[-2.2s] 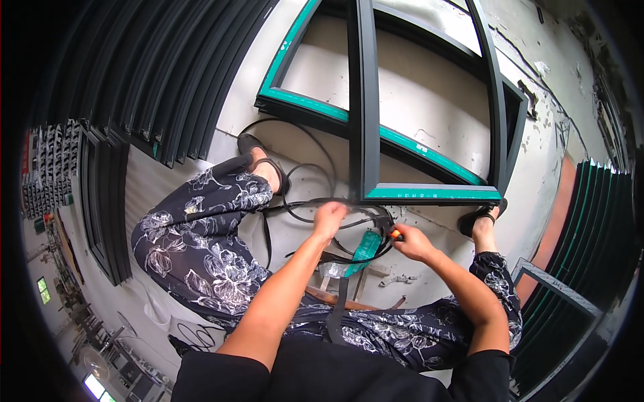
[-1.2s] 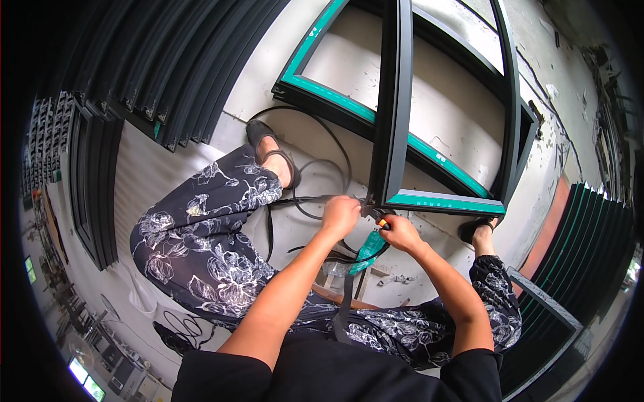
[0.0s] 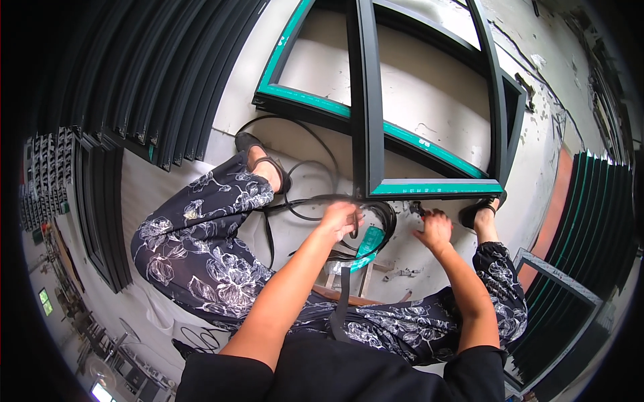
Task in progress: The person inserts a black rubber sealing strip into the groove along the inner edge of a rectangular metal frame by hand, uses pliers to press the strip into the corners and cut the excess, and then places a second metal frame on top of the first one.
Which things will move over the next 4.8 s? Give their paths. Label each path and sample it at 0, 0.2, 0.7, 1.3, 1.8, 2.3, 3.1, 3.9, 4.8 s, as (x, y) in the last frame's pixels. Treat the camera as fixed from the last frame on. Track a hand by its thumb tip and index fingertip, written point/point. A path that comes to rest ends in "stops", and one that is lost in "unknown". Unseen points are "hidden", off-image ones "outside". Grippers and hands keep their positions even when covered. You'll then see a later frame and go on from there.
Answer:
black rubber sealing strip: (356, 217) (360, 217) (364, 209) stops
left hand: (353, 206)/(355, 206) (354, 202)/(356, 203) (350, 191)/(350, 189) (349, 188)/(351, 190) (347, 193)/(349, 194) (350, 203)/(350, 192) (354, 200)/(356, 198) stops
right hand: (415, 230)/(426, 220) (356, 239)/(358, 215) (371, 216)/(370, 218) (375, 213)/(375, 214) (377, 206)/(379, 206) (379, 205)/(380, 204) (377, 204)/(375, 209) (378, 204)/(379, 205) (382, 203)/(383, 203)

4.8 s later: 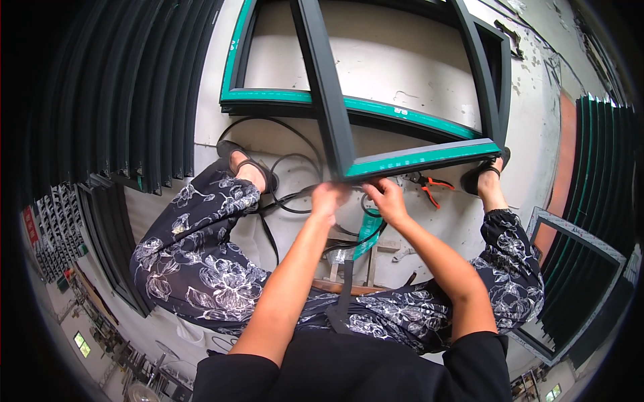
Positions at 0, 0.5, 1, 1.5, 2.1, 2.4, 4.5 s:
black metal frame with green tape: (423, 158) (398, 154) (404, 156) stops
orange-handled pliers: (427, 186) (427, 186) (427, 186) (427, 186) (427, 186) (427, 186) (390, 218)
black rubber sealing strip: (356, 188) (362, 172) (366, 172) (393, 194) (433, 157) (398, 235) hidden
left hand: (343, 184)/(344, 185) (310, 172)/(310, 171) (310, 179)/(303, 182) (388, 200)/(385, 193) (382, 187)/(375, 180) (366, 229)/(362, 224) unknown
right hand: (369, 183)/(371, 182) (410, 175)/(412, 173) (408, 175)/(409, 172) (394, 199)/(393, 195) (474, 169)/(469, 186) (427, 232)/(421, 229) (389, 226)/(392, 220)

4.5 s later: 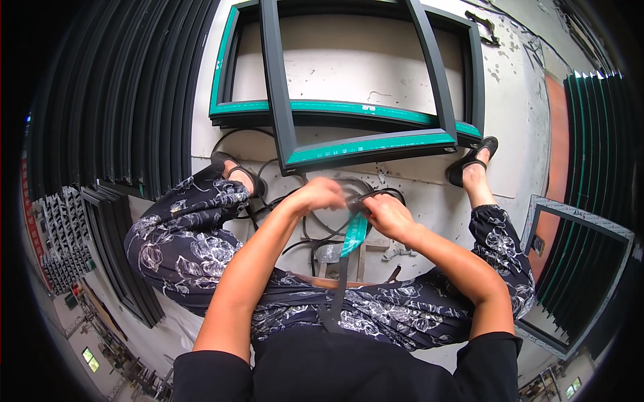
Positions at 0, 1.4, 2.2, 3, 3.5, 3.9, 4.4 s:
orange-handled pliers: (364, 205) (427, 189) stops
right hand: (368, 215)/(370, 210) (360, 161)/(353, 167) (363, 161)/(359, 169) (366, 163)/(366, 162) (367, 161)/(368, 159) (371, 162)/(367, 162) (360, 163)/(362, 161)

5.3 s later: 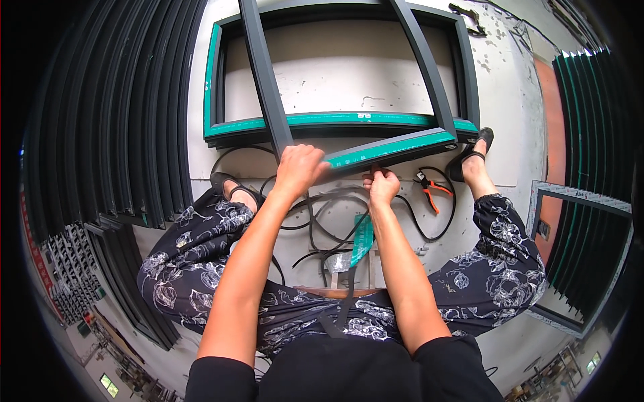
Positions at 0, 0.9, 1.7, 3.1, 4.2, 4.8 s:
black rubber sealing strip: (357, 189) (338, 189) (329, 192) (318, 198) (319, 198) (314, 199)
left hand: (325, 165)/(318, 160) (320, 191)/(319, 196) (316, 184)/(320, 185) (315, 191)/(312, 185) (295, 185)/(295, 187) (300, 189)/(299, 186)
right hand: (374, 167)/(373, 169) (353, 171)/(354, 172) (338, 180)/(342, 175) (317, 186)/(324, 175) (435, 149)/(434, 153) (412, 156)/(410, 159)

